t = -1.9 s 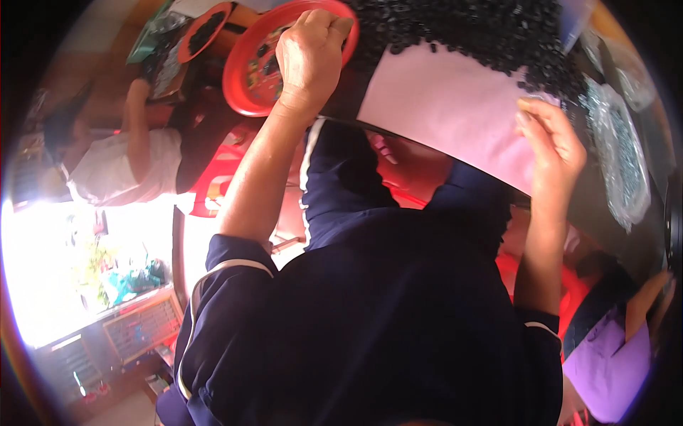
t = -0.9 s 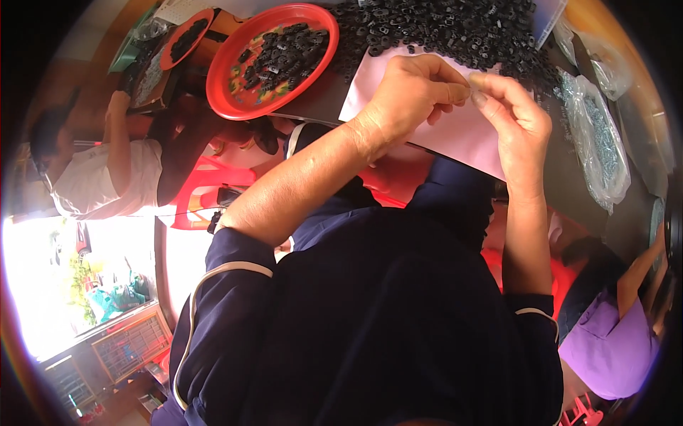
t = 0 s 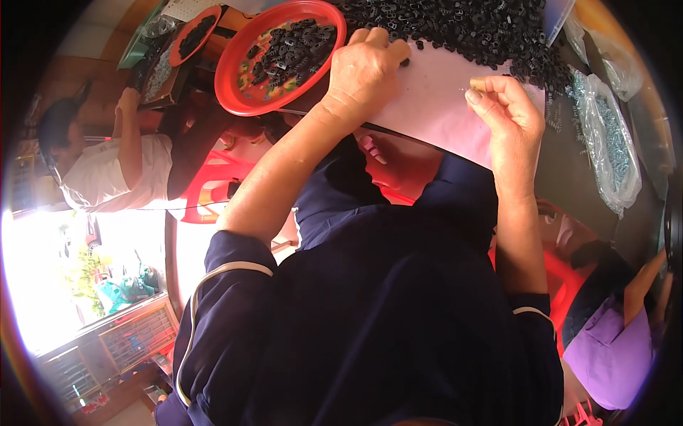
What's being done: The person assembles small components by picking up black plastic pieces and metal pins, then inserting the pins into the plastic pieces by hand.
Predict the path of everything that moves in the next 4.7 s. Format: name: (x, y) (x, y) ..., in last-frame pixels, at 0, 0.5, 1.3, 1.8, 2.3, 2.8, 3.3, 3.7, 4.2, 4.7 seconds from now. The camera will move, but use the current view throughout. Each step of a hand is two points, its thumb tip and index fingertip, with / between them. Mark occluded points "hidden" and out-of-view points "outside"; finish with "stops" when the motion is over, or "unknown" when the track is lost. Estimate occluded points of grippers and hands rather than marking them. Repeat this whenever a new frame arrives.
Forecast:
curved black plastic piece: (404, 62) (414, 65) (428, 76) (439, 86) (421, 75) (421, 78) (415, 74) (413, 77) (417, 76) (418, 75)
small black plastic piece: hidden hidden hidden hidden (434, 43) (433, 45) (421, 68) (417, 75) (422, 72) (422, 71)
thin metal pin: (464, 89) (463, 91) (465, 89) (447, 81) hidden hidden hidden hidden hidden hidden
left hand: (388, 60)/(399, 54) (416, 74)/(404, 64) (414, 74)/(408, 71) (431, 94)/(435, 86) (417, 82)/(420, 79) (416, 87)/(417, 83) (409, 77)/(413, 76) (409, 80)/(412, 80) stops
right hand: (470, 93)/(474, 87) (469, 95)/(474, 87) (469, 92)/(471, 85) (454, 83)/(453, 76) (438, 37)/(437, 35) (435, 47)/(431, 39) (428, 64)/(425, 70) (421, 69)/(421, 72) (428, 70)/(421, 61) (434, 69)/(416, 60)

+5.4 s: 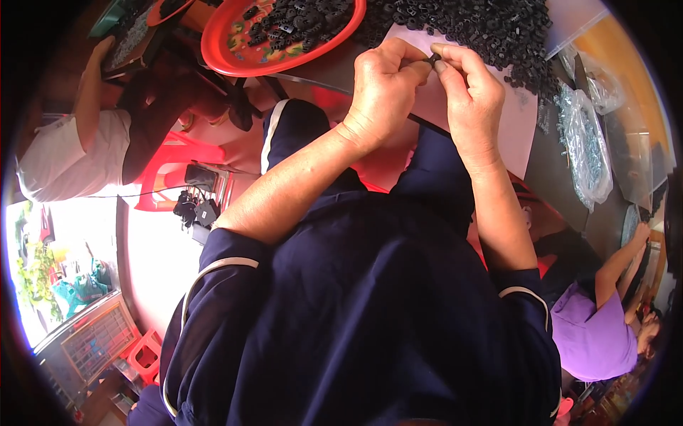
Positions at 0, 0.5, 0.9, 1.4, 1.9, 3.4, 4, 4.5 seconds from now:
left hand: (424, 67)/(424, 65) (425, 71)/(425, 69) (427, 75)/(424, 72) (424, 77)/(423, 77) (426, 78)/(428, 69) (425, 57)/(426, 59) (365, 13)/(367, 4) (495, 78)/(501, 71)
right hand: (445, 66)/(440, 51) (451, 66)/(444, 57) (455, 66)/(446, 60) (452, 80)/(441, 73) (450, 66)/(448, 47) (428, 77)/(437, 54) (542, 112)/(545, 103) (536, 120)/(538, 111)

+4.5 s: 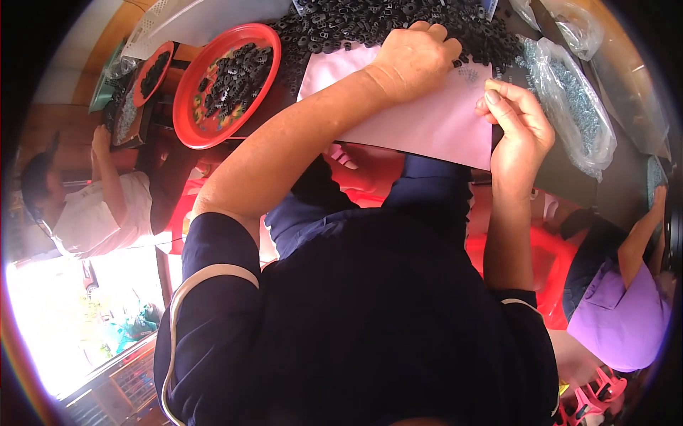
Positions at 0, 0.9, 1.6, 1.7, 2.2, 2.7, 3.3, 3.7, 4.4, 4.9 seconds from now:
small black plastic piece: (457, 63) (406, 71) (389, 73) (388, 74) stops
curved black plastic piece: hidden hidden hidden hidden hidden (350, 51) (364, 69) hidden hidden (365, 78)
thin metal pin: hidden hidden hidden hidden (382, 67) (391, 64) (396, 60) (395, 61) (391, 60) (385, 66)
left hand: (442, 63)/(445, 54) (399, 71)/(399, 64) (383, 81)/(374, 71) (382, 85)/(374, 77) (342, 68)/(335, 59) (339, 57)/(333, 53) (362, 71)/(364, 59) (361, 76)/(358, 66) (352, 82)/(354, 74) (356, 91)/(354, 82)
right hand: (490, 95)/(491, 83) (482, 95)/(483, 84) (396, 71)/(398, 68) (385, 76)/(387, 74) (387, 71)/(389, 76) (401, 63)/(401, 69) (403, 62)/(403, 69) (399, 64)/(401, 68) (397, 62)/(401, 64) (390, 67)/(396, 66)

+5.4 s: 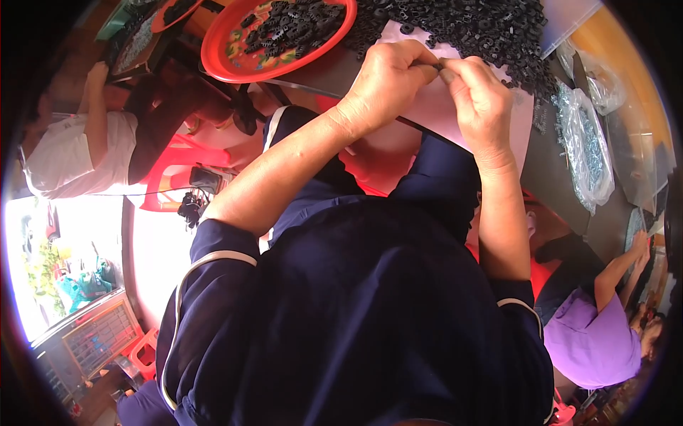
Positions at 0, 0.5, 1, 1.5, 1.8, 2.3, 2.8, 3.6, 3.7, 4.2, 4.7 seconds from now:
small black plastic piece: (448, 69) (450, 67) (445, 65) (438, 64) (433, 63) (438, 59) (435, 63) (436, 64) (438, 64) (436, 64) hidden
curved black plastic piece: (439, 66) (429, 58) (419, 37) (417, 26) (418, 42) (430, 62) (430, 65) (431, 67) (433, 66) (433, 65) (391, 42)
left hand: (432, 75)/(434, 66) (424, 63)/(426, 59) (413, 36)/(414, 36) (406, 26)/(411, 27) (412, 44)/(416, 41) (424, 64)/(428, 64) (425, 68)/(426, 68) (424, 70)/(423, 69) (424, 71)/(424, 70) (424, 71)/(423, 70) (376, 45)/(378, 38)
right hand: (447, 71)/(448, 66) (447, 70)/(452, 65) (435, 56)/(430, 43) (402, 79)/(395, 71) (441, 65)/(435, 55) (448, 53)/(440, 41) (443, 61)/(437, 43) (448, 64)/(438, 40) (448, 66)/(444, 39) (445, 79)/(437, 59) (441, 87)/(443, 61)

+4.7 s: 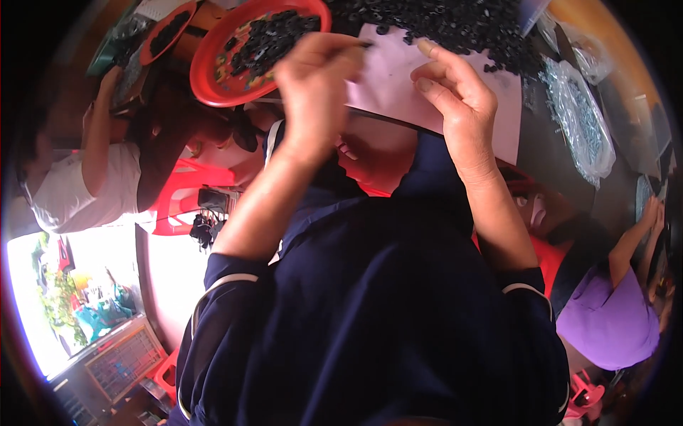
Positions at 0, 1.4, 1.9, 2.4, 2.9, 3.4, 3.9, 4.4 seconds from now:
thin metal pin: hidden hidden hidden hidden hidden hidden (420, 81) (441, 73)
left hand: (350, 50)/(352, 43) (409, 75)/(417, 68) (462, 93)/(470, 82) (444, 84)/(449, 76) (445, 87)/(446, 76) (418, 84)/(417, 88) (412, 75)/(416, 88) (394, 39)/(380, 34)
right hand: (423, 81)/(421, 54) (516, 95)/(517, 87) (516, 92)/(520, 86) (516, 95)/(520, 89) (520, 142)/(513, 124) (491, 403)/(492, 376) (428, 78)/(420, 70) (450, 74)/(448, 64)

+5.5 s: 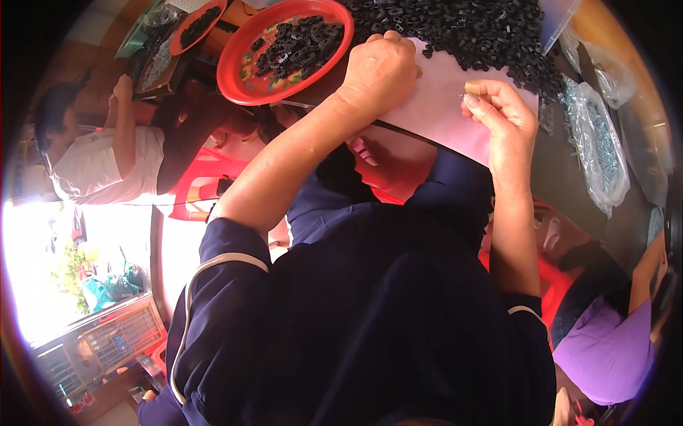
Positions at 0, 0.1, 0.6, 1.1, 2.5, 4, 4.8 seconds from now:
curved black plastic piece: hidden hidden (435, 86) (419, 76) (397, 58) (418, 72) (422, 76)
thin metal pin: (462, 96) (462, 97) (441, 78) hidden hidden hidden hidden
left hand: (414, 69)/(402, 61) (413, 67)/(402, 61) (430, 79)/(433, 84) (418, 79)/(419, 79) (394, 61)/(397, 61) (414, 75)/(417, 73) (418, 83)/(418, 82)
right hand: (469, 98)/(468, 89) (469, 99)/(468, 89) (445, 78)/(442, 72) (451, 58)/(447, 53) (425, 63)/(419, 53) (434, 64)/(423, 52) (440, 71)/(423, 57)

